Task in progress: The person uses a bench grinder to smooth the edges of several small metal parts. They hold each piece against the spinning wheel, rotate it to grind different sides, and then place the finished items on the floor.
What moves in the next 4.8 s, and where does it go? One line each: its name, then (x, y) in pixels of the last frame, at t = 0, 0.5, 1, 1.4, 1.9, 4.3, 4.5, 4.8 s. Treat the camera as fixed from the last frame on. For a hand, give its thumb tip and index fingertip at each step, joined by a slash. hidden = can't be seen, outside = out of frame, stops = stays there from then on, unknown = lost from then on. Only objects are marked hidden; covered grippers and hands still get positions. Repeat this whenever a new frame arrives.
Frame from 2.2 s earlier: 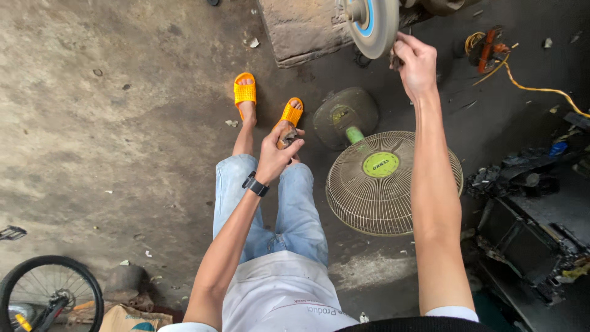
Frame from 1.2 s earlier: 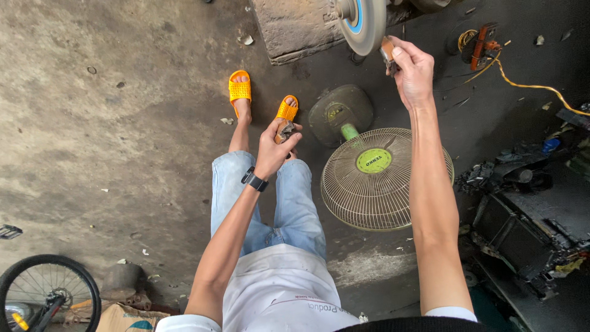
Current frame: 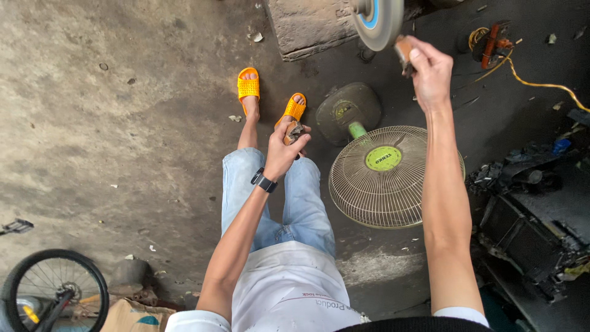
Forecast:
curved metal clutch shoe: (405, 55) (403, 48) (405, 49) (407, 62) (355, 138) hidden hidden hidden
pair of metal clutch shoes: (294, 133) (289, 138) (289, 135) (294, 137) (307, 146) (257, 200) (267, 195) (334, 215)
left hand: (309, 136)/(301, 120) (303, 140)/(298, 126) (300, 138)/(292, 119) (308, 142)/(303, 128) (311, 137)/(322, 129) (271, 202)/(259, 199) (285, 198)/(277, 198) (358, 227)/(351, 217)
right hand: (410, 52)/(408, 38) (402, 37)/(402, 25) (410, 42)/(405, 30) (416, 58)/(408, 46) (353, 145)/(353, 131) unknown

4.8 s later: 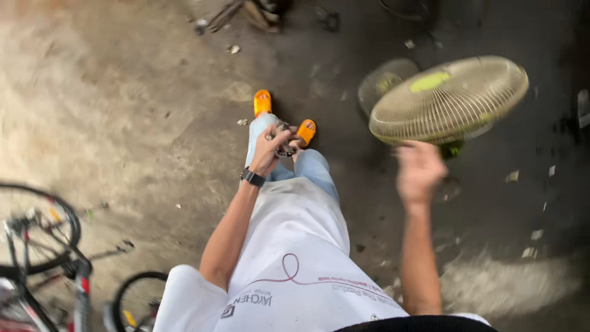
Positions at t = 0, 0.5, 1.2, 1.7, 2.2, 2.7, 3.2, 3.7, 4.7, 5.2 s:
curved metal clutch shoe: hidden (316, 99) (326, 63) (335, 53) stops
pair of metal clutch shoes: (282, 140) (306, 99) (322, 66) (331, 65) stops
thin metal ring: (321, 20) (321, 20) (321, 20) (322, 20) (341, 14) (376, 1) outside outside outside outside
left hand: (291, 134)/(287, 130) (310, 75)/(320, 81) (336, 30)/(336, 20) (328, 7)/outside outside (338, 9)/(337, 27) outside outside outside outside
right hand: (404, 150)/(409, 144) (307, 94)/(326, 83) (325, 62)/(331, 57) (324, 26)/(327, 31) (322, 37)/(323, 40) (363, 21)/(364, 21) outside outside outside outside

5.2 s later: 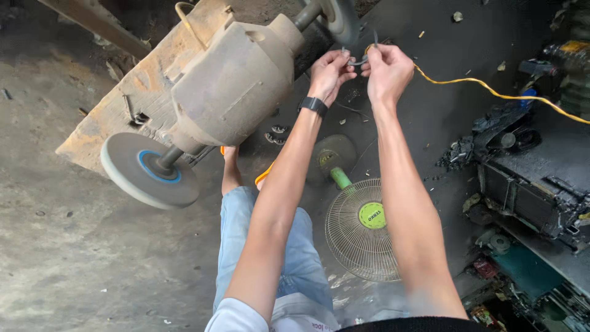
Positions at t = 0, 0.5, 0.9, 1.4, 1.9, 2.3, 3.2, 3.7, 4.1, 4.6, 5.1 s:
thin metal ring: (360, 48) (335, 91) (352, 72) (349, 52) (352, 48) (327, 70) (341, 54) (337, 77) (340, 74) (339, 50) (323, 88)
left hand: (348, 54)/(349, 56) (323, 88)/(320, 85) (335, 76)/(334, 74) (342, 60)/(343, 61) (347, 57)/(348, 59) (325, 84)/(323, 81) (332, 65)/(335, 62) (332, 88)/(329, 83) (327, 84)/(326, 84) (337, 61)/(336, 63) (318, 92)/(317, 92)
right hand: (372, 49)/(368, 50) (350, 88)/(349, 86) (357, 82)/(355, 82) (358, 53)/(355, 60) (362, 50)/(361, 55) (342, 76)/(342, 77) (354, 53)/(351, 57) (353, 77)/(354, 82) (352, 88)/(352, 84) (356, 49)/(355, 53) (341, 83)/(340, 85)

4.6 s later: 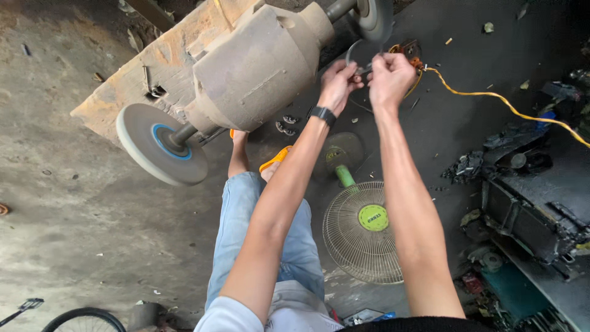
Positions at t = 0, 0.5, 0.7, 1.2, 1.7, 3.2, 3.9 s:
thin metal ring: (364, 55) (346, 90) (347, 84) (362, 62) (361, 80) (373, 55) (366, 72)
left hand: (358, 63)/(357, 65) (335, 93)/(334, 92) (336, 90)/(336, 91) (351, 69)/(352, 69) (346, 84)/(344, 83) (359, 64)/(359, 63) (356, 78)/(357, 74)
right hand: (379, 54)/(378, 58) (359, 86)/(358, 88) (372, 80)/(364, 85) (375, 59)/(373, 57) (368, 87)/(374, 80) (384, 56)/(383, 56) (380, 83)/(379, 79)

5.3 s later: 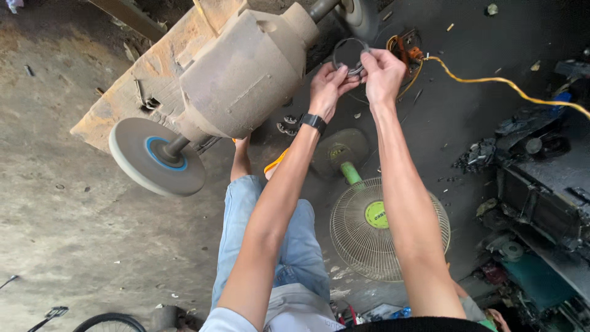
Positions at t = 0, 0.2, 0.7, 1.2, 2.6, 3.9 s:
thin metal ring: (351, 56) (345, 78) (368, 49) (352, 80) (367, 48) (301, 149)
left hand: (346, 67)/(343, 68) (335, 85)/(335, 80) (357, 59)/(358, 60) (335, 82)/(339, 79) (355, 60)/(353, 57) (275, 170)/(271, 162)
right hand: (363, 53)/(363, 53) (357, 72)/(356, 74) (381, 55)/(380, 53) (366, 71)/(363, 69) (380, 51)/(380, 49) (294, 149)/(297, 148)

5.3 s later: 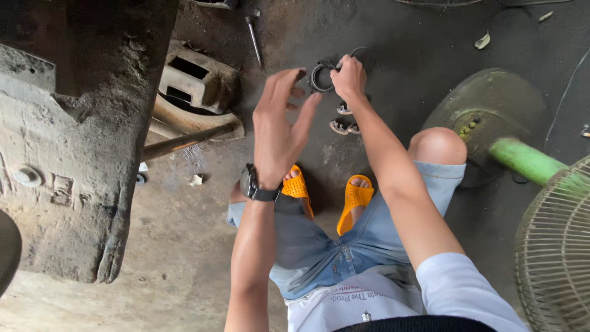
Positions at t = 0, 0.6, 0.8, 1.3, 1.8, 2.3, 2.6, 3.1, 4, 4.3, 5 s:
metal ring with bolt tabs: (324, 77) (392, 167) (501, 253) outside hidden hidden hidden hidden hidden hidden hidden
left hand: (315, 94)/(307, 72) (347, 206)/(339, 197) (402, 253)/(391, 224) (309, 65)/(314, 57) unknown
right hand: (335, 70)/(341, 69) (401, 176)/(412, 177) (507, 254)/(521, 253) (411, 25)/(418, 16) unknown

